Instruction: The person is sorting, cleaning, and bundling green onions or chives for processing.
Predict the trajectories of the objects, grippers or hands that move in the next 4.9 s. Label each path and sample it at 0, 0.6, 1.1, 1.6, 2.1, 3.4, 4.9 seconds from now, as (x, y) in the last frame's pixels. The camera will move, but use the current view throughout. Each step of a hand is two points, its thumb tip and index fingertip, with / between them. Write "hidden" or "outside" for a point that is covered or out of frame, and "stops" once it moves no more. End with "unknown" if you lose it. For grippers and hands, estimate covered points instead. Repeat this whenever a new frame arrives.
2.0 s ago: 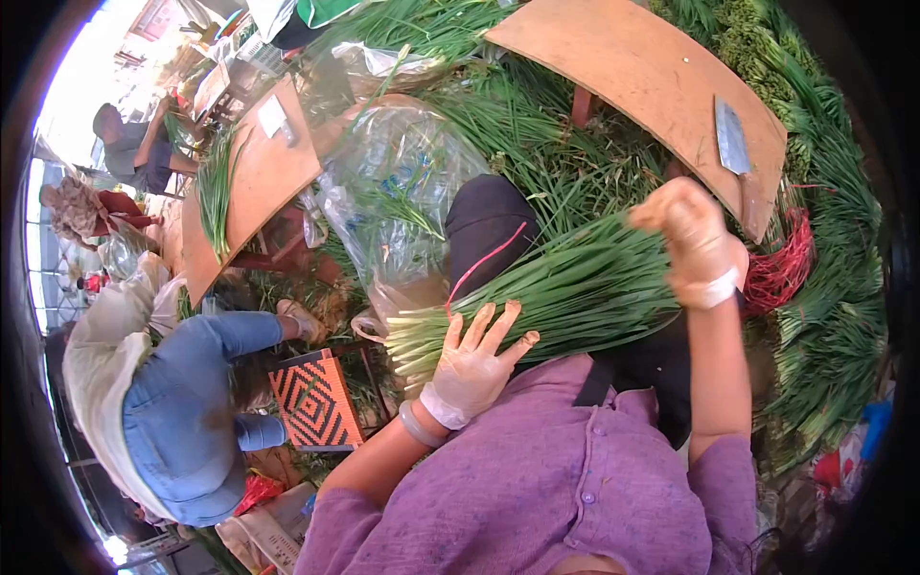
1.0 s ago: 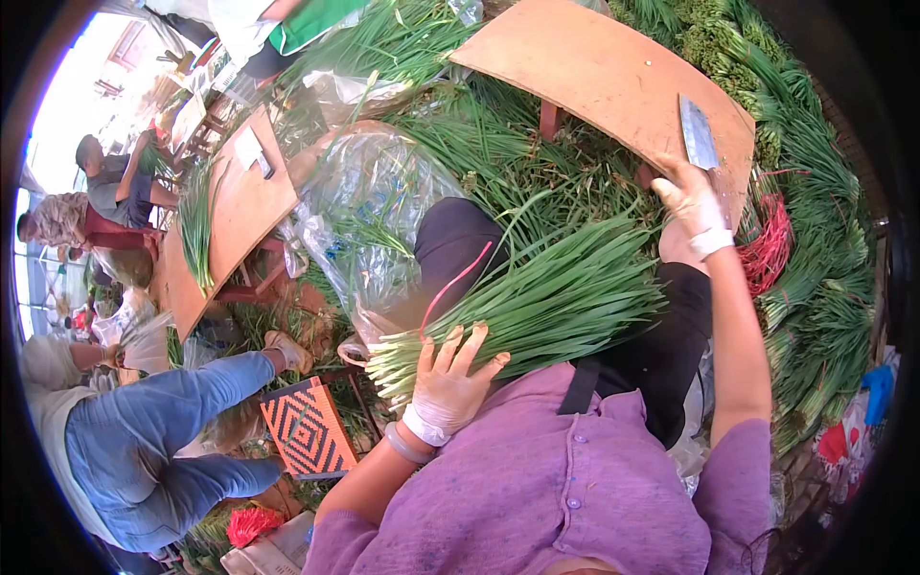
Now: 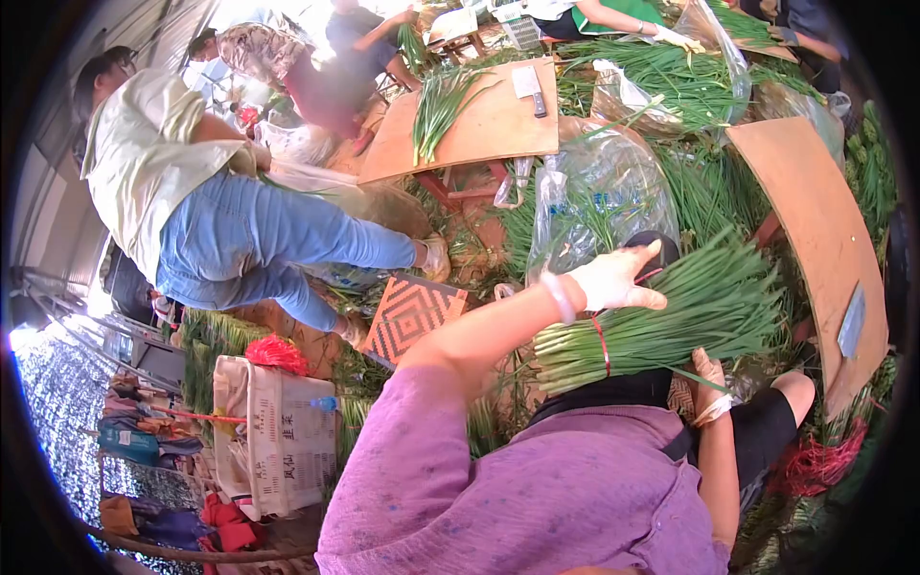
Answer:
chive bundle tied with red string: (658, 316) (856, 331) hidden hidden hidden hidden hidden
orange and black woven stool: (414, 321) (414, 321) (414, 321) (461, 348) (460, 342) (282, 311) (312, 282)
whitish plastic bag of chives: (345, 208) (345, 208) (345, 208) (345, 208) (345, 208) (345, 208) (432, 251)
left hand: (660, 307)/(655, 244) (793, 368)/(803, 233) (609, 295)/(608, 277) (510, 288)/(504, 269) (434, 315)/(426, 316) (326, 277)/(304, 264) (576, 366)/(569, 363)
right hand: (698, 349)/(688, 341) (852, 359)/(852, 328) unknown

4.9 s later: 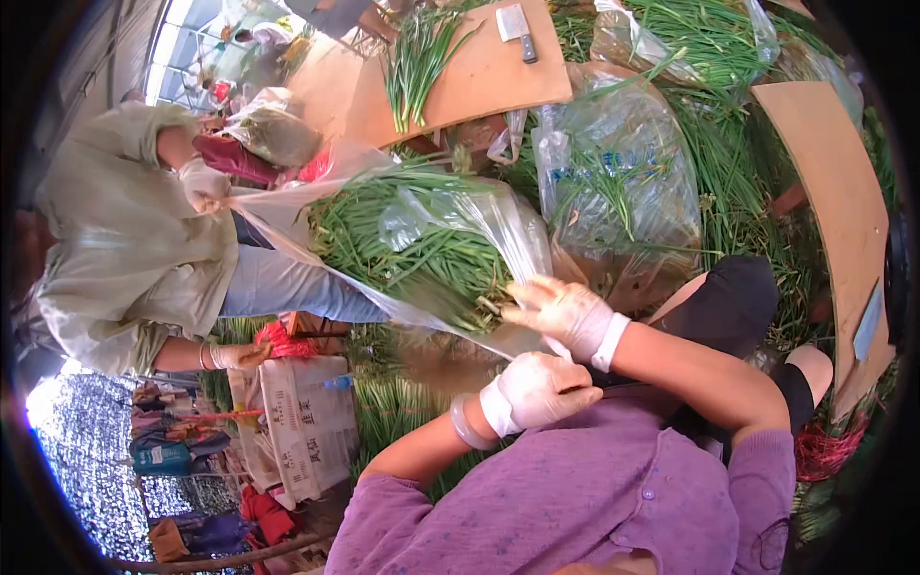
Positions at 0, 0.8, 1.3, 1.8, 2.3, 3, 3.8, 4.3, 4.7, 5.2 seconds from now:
whitish plastic bag of chives: (424, 247) (452, 293) (525, 285) (499, 281) (479, 286) stops
clear plastic bag with blue print: (618, 180) (618, 180) (618, 180) (618, 180) (618, 180) (616, 170) (623, 148) (627, 152) (618, 162) (626, 164)
few loose chive stalks: hidden hidden hidden hidden (634, 202) (634, 202) (758, 125) (590, 152) hidden hidden
left hand: (592, 397)/(583, 391) (571, 524)/(558, 510) (687, 417)/(677, 415) (625, 329)/(627, 278) (631, 290)/(639, 268) (556, 167)/(526, 177) (713, 212)/(696, 191) (696, 275)/(700, 273) (615, 226)/(614, 247) (608, 259)/(621, 242)
right hand: (544, 328)/(516, 308) (566, 474)/(598, 460) (695, 388)/(704, 383) (683, 314)/(689, 309) (669, 283)/(662, 282) (685, 219)/(684, 220) (765, 168)/(758, 174) (600, 166)/(598, 175) (719, 154)/(717, 152) (679, 263)/(677, 259)

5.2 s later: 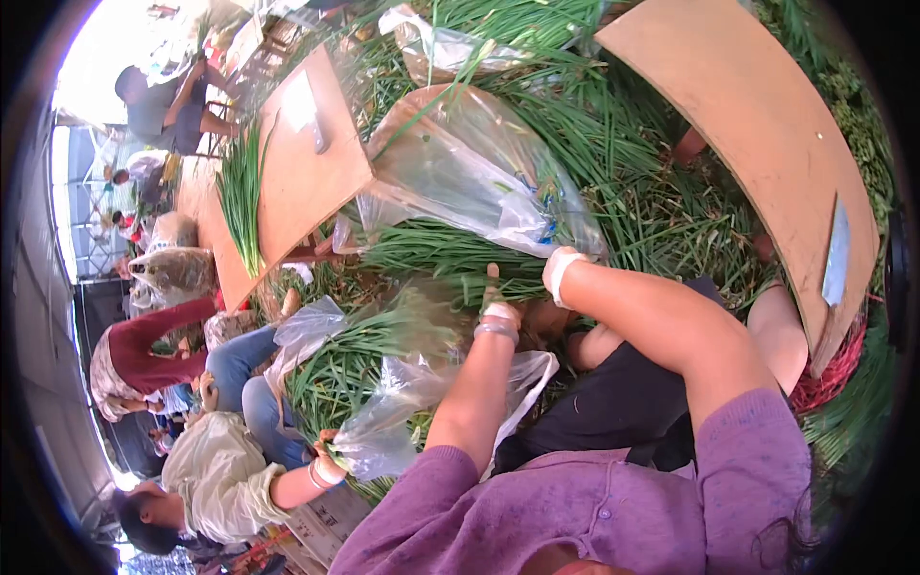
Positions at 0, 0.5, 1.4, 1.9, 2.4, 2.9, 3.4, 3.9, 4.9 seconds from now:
clear plastic bag with blue print: (482, 194) (501, 179) (482, 179) (474, 181) stops
large bunch of untrimmed chives: hidden (499, 206) (493, 222) (482, 235) (486, 229) (472, 237) (489, 239) (451, 249) (460, 336)
left hand: (502, 306)/(509, 281) (487, 206)/(487, 207) (541, 240)/(552, 244) (513, 239)/(534, 234) (532, 246)/(557, 239) (475, 260)/(501, 247) (502, 283)/(511, 274) (475, 271)/(494, 259) (461, 405)/(492, 386)
right hand: (571, 299)/(570, 290) (627, 179)/(633, 175) (547, 172)/(547, 147) (526, 211)/(541, 184) (544, 237)/(542, 195) (502, 250)/(504, 229) (517, 235)/(521, 218) (505, 290)/(501, 237) (475, 349)/(468, 365)

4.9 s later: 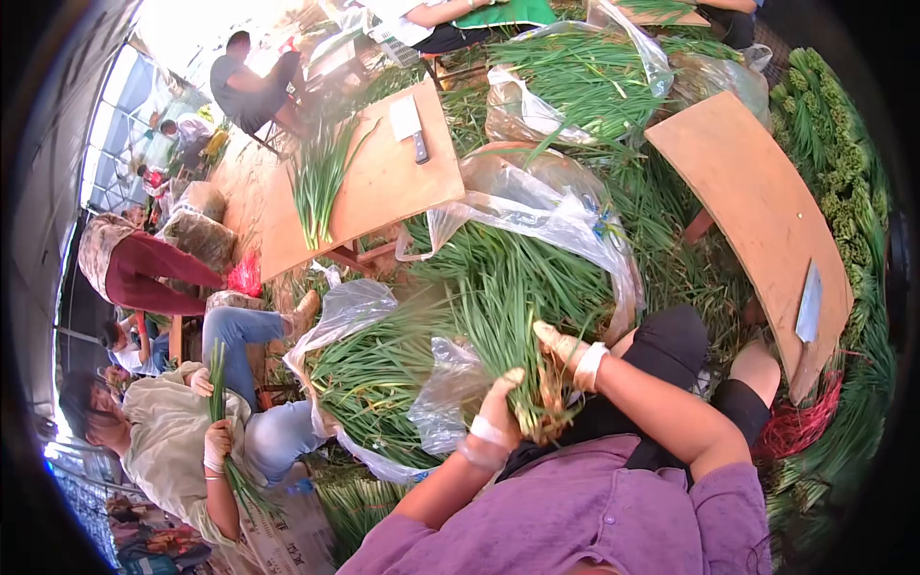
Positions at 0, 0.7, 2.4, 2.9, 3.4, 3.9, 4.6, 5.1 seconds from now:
large bunch of untrimmed chives: (510, 331) (493, 379) (758, 313) (767, 322) (753, 320) (777, 356) hidden (845, 154)
left hand: (517, 370)/(540, 364) (472, 437)/(513, 419) (725, 370)/(725, 380) (727, 361)/(731, 377) (701, 371)/(701, 379) (707, 427)/(710, 404) (862, 220)/(861, 181) (825, 189)/(829, 162)
right hand: (535, 328)/(517, 351) (523, 348)/(497, 366) (737, 364)/(738, 350) (748, 375)/(755, 356) (789, 356)/(769, 343) (812, 324)/(797, 318) unknown

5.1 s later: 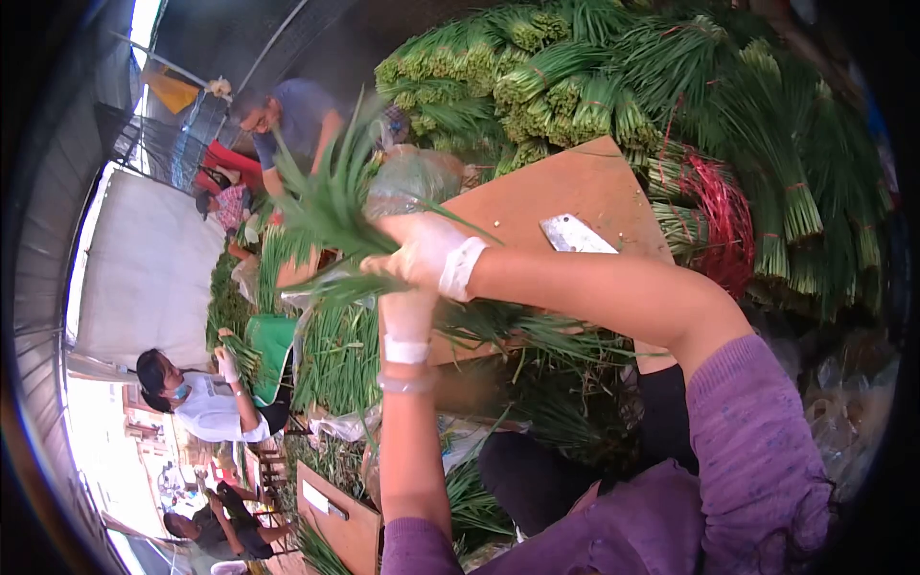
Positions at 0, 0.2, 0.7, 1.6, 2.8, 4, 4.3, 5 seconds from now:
large bunch of untrimmed chives: (377, 247) (336, 289) (417, 471) (435, 502) (398, 496) (439, 505) (434, 506) (432, 521)
handful of chive leaf scraps: hidden hidden hidden hidden (599, 416) (613, 400) (622, 410) (601, 489)
left hand: (427, 267)/(400, 247) (382, 311)/(378, 285) (346, 466)/(322, 456) (327, 493)/(319, 474) (325, 517)/(327, 512) (349, 517)/(344, 503) (350, 512)/(344, 502) (342, 531)/(334, 521)
right hand: (362, 265)/(364, 244) (320, 322)/(323, 293) (525, 468)/(518, 408) (461, 453)/(454, 452) (567, 431)/(564, 433) (608, 378)/(621, 393) (581, 461)/(575, 446) (561, 479)/(546, 481)

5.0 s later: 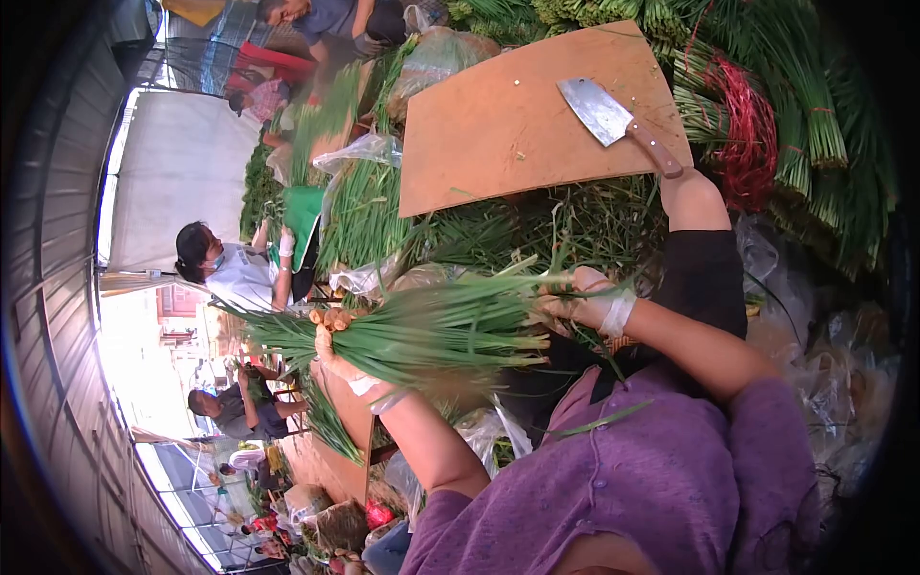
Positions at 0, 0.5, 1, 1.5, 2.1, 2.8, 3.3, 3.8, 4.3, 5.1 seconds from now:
large bunch of untrimmed chives: (410, 331) (340, 360) (341, 367) (359, 344) (365, 298) (393, 301) (417, 316) (437, 305) (440, 284) (381, 290)
left hand: (322, 330)/(316, 318) (250, 363)/(242, 351) (256, 372)/(243, 361) (257, 352)/(259, 348) (287, 312)/(300, 278) (320, 317)/(331, 312) (337, 331)/(344, 322) (355, 312)/(364, 317) (362, 285)/(358, 277) (314, 314)/(322, 292)
right hand: (539, 293)/(526, 299) (590, 253)/(590, 235) (632, 277)/(634, 269) (561, 301)/(568, 300) (557, 326)/(554, 339) (567, 223)/(557, 220) (571, 225)/(555, 233) (552, 270)/(547, 273) (533, 303)/(518, 331) (533, 360)/(520, 333)

